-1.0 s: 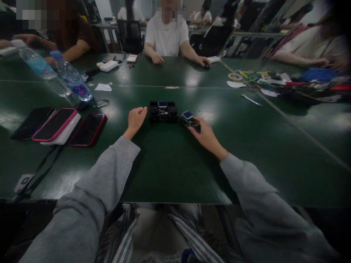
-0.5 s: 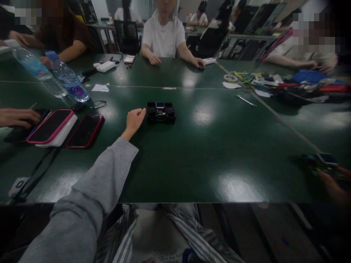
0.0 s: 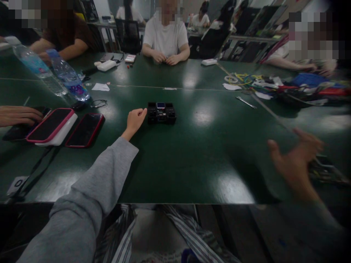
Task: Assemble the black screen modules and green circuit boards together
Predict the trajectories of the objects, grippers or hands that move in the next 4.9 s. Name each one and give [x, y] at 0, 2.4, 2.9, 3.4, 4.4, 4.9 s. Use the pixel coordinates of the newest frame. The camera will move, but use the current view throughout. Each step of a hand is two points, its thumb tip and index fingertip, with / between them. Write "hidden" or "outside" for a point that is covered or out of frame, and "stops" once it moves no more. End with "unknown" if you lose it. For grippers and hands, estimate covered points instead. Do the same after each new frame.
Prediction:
black screen module casing: [171, 113] hidden [214, 133] [144, 140] stops
green circuit board with screen: [161, 113] [161, 113] [161, 113] [161, 113] [170, 127] [222, 140]

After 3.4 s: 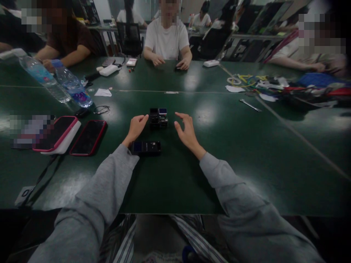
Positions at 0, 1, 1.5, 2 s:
green circuit board with screen: [163, 118] [172, 133] [226, 148] [319, 173]
right hand: [176, 122]/[174, 114] [176, 143]/[172, 128] unknown

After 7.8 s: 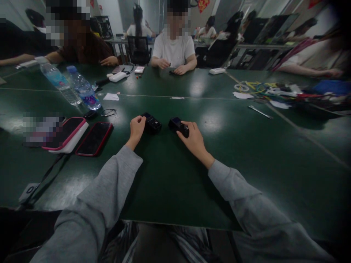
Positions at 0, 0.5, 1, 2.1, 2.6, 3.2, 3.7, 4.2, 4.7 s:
black screen module casing: [179, 127] [175, 127] [170, 127] stops
black screen module casing: [152, 123] [162, 128] [161, 127] stops
left hand: [144, 117]/[143, 124] [157, 120]/[153, 128] [156, 119]/[153, 125] [155, 120]/[152, 122] [158, 122]/[153, 122] [158, 123]/[153, 122] [158, 122]/[153, 122] [158, 122]/[151, 128] [159, 122]/[152, 128]
right hand: [179, 132]/[182, 123] [175, 136]/[176, 121] [172, 138]/[172, 123] [174, 136]/[171, 132] [175, 136]/[171, 132] [176, 135]/[171, 132] [175, 136]/[171, 130] [174, 136]/[171, 128] [174, 137]/[170, 131]

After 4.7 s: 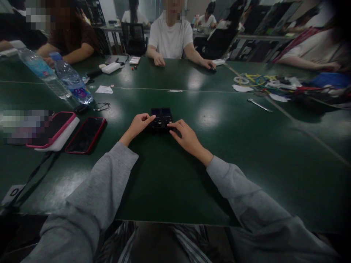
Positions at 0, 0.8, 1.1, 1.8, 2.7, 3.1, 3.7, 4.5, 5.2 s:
left hand: [155, 116]/[149, 123] [155, 116]/[149, 124] [155, 116]/[149, 124] [155, 116]/[149, 124] [155, 116]/[149, 124] [155, 116]/[149, 124] [155, 116]/[148, 124] [155, 116]/[146, 123] [145, 117]/[134, 118]
right hand: [171, 132]/[167, 126] [171, 132]/[167, 126] [171, 132]/[167, 123] [170, 134]/[166, 127] [170, 134]/[167, 127] [170, 134]/[167, 127] [171, 133]/[168, 127] [170, 134]/[170, 122] [180, 126]/[181, 128]

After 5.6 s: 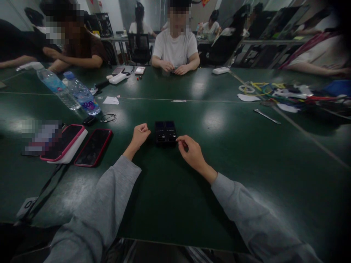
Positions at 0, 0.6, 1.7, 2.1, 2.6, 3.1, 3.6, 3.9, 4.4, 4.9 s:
black screen module casing: [171, 133] [171, 132] [177, 134] [185, 130] [182, 131] [189, 125] [209, 120] [204, 126] stops
black screen module casing: [160, 133] [160, 133] [160, 133] [160, 133] [160, 133] [160, 133] [160, 133] [160, 133] [160, 129] [175, 115]
right hand: [180, 144]/[176, 141] [175, 147]/[171, 141] [178, 142]/[181, 139] [186, 137]/[189, 135] [183, 138]/[186, 136] [188, 133]/[191, 131] [204, 128]/[209, 127] [202, 128]/[209, 125] [155, 137]/[156, 125] [169, 124]/[171, 111]

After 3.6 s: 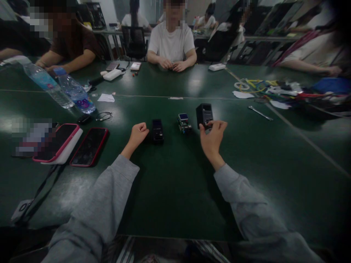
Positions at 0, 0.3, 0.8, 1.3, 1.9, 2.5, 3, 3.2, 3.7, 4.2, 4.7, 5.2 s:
black screen module casing: [205, 117] [201, 123] stops
black screen module casing: [157, 131] [157, 131] [157, 127] [172, 112] [167, 119] [166, 121] stops
green circuit board with screen: hidden hidden hidden [157, 122] [157, 122] [150, 123] stops
left hand: [146, 132]/[141, 132] [146, 132]/[141, 132] [146, 131]/[140, 131] [146, 130]/[140, 131] [145, 130]/[140, 131] [147, 127]/[142, 129] [156, 129]/[154, 124] [155, 129]/[154, 125] [153, 126]/[152, 126] [153, 126]/[146, 129] [141, 121]/[133, 129] [142, 122]/[135, 130]
right hand: [200, 125]/[205, 124] [199, 126]/[206, 122] [152, 135]/[153, 123] [166, 122]/[168, 109] [157, 132]/[154, 123] [165, 131]/[164, 120] [170, 128]/[173, 117] [179, 131]/[181, 122] [174, 137]/[172, 125] [177, 133]/[177, 124] [185, 129]/[182, 123] [200, 126]/[204, 119]

